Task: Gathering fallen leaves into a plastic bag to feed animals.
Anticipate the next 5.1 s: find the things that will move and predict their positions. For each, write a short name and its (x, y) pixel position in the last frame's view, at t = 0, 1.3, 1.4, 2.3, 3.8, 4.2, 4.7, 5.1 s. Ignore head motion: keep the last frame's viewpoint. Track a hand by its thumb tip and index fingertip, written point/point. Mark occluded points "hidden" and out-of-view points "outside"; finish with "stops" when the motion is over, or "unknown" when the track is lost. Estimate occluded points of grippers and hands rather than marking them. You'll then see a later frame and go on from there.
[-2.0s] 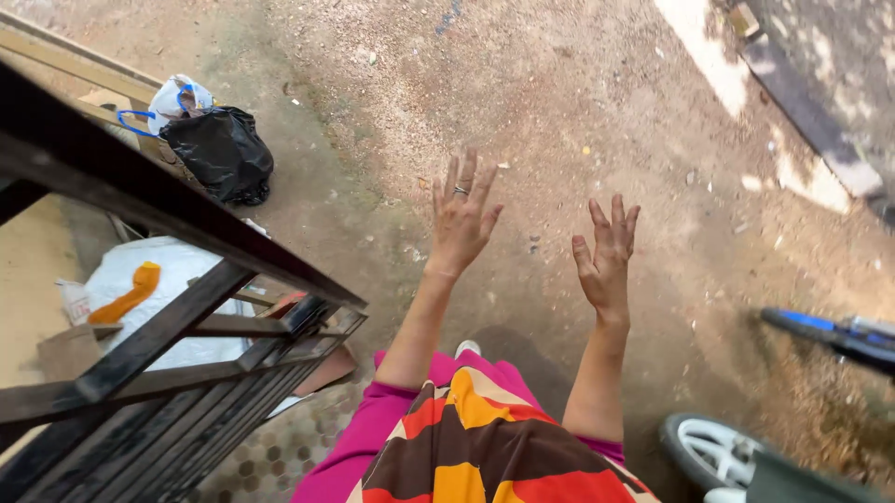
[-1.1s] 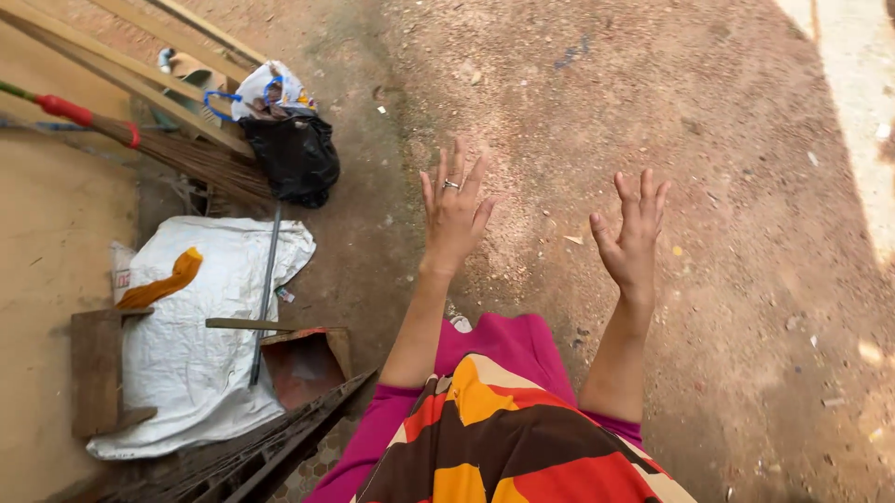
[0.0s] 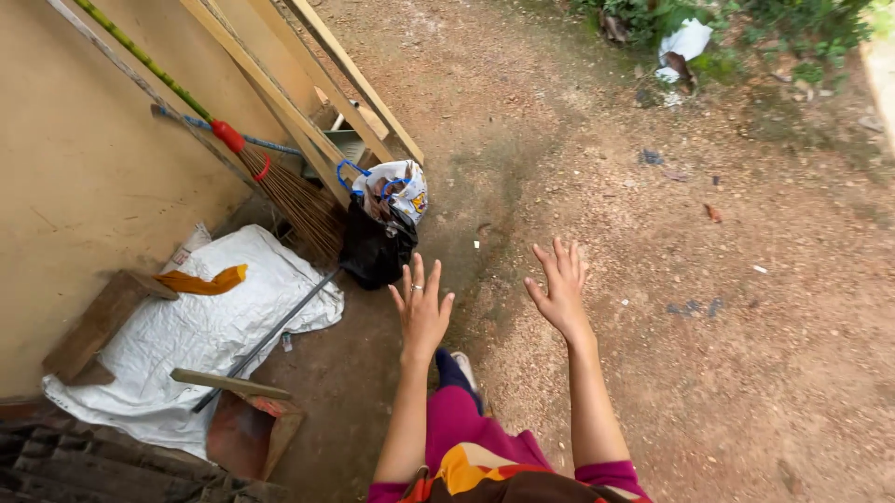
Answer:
black plastic bag with dry leaves: (376, 246) (376, 246) (376, 246) (368, 231) (527, 178) (710, 260) outside outside
left hand: (452, 294)/(437, 261) (354, 216)/(323, 200) (347, 217)/(316, 202) (372, 237)/(350, 224) (471, 194)/(465, 190) (639, 229)/(639, 224) (806, 346)/(820, 340) (881, 318)/(888, 316)
right hand: (524, 280)/(536, 247) (392, 171)/(382, 142) (384, 173)/(374, 146) (399, 247)/(390, 223) (606, 154)/(597, 148) (815, 286)/(808, 273) outside outside

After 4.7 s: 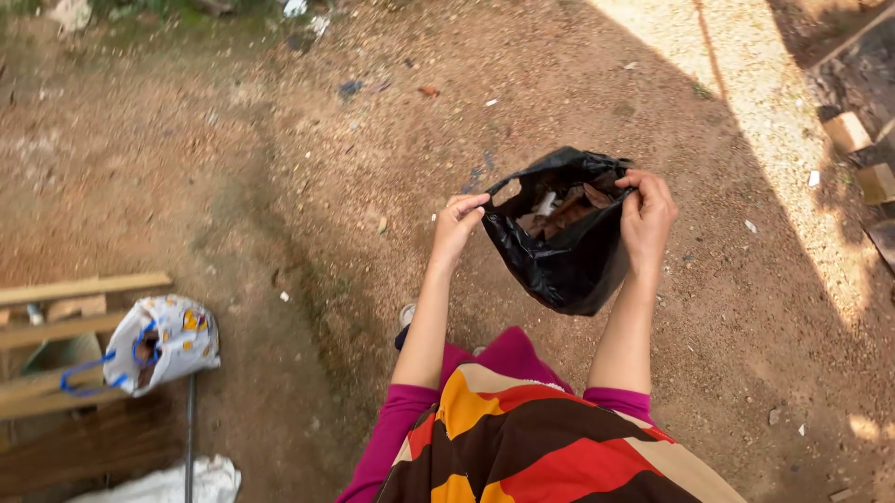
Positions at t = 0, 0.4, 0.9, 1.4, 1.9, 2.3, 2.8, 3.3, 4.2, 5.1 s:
black plastic bag with dry leaves: (559, 229) (568, 173) (605, 62) (686, 22) outside outside outside outside outside outside
left hand: (482, 210)/(487, 197) (512, 136)/(516, 130) (531, 71)/(545, 61) outside outside outside outside outside outside outside
right hand: (635, 190)/(624, 180) (663, 123)/(655, 112) (688, 73)/(685, 60) outside outside outside outside outside outside outside

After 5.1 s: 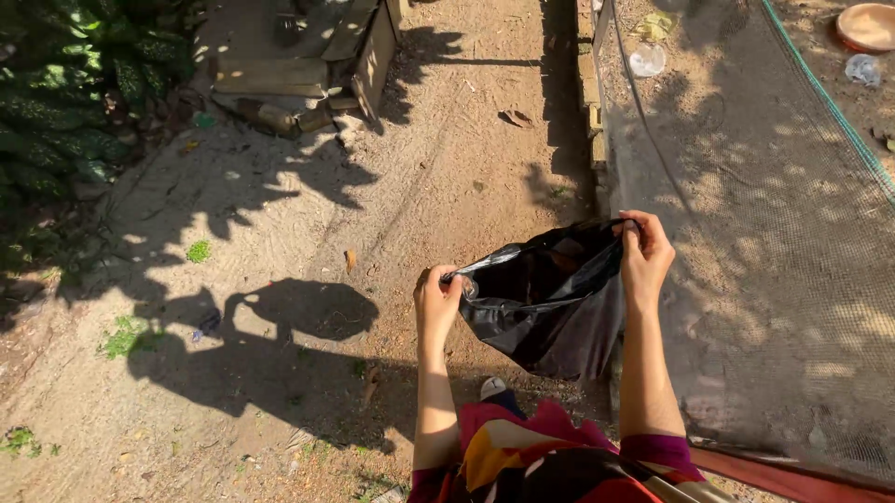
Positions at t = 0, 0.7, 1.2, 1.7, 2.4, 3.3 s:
black plastic bag with dry leaves: (543, 298) (574, 148) (585, 78) outside outside outside
left hand: (458, 279)/(455, 271) (504, 141)/(501, 139) (517, 65)/(515, 74) outside outside outside
right hand: (627, 222)/(621, 215) (652, 96)/(650, 88) (664, 31)/(658, 26) outside outside outside

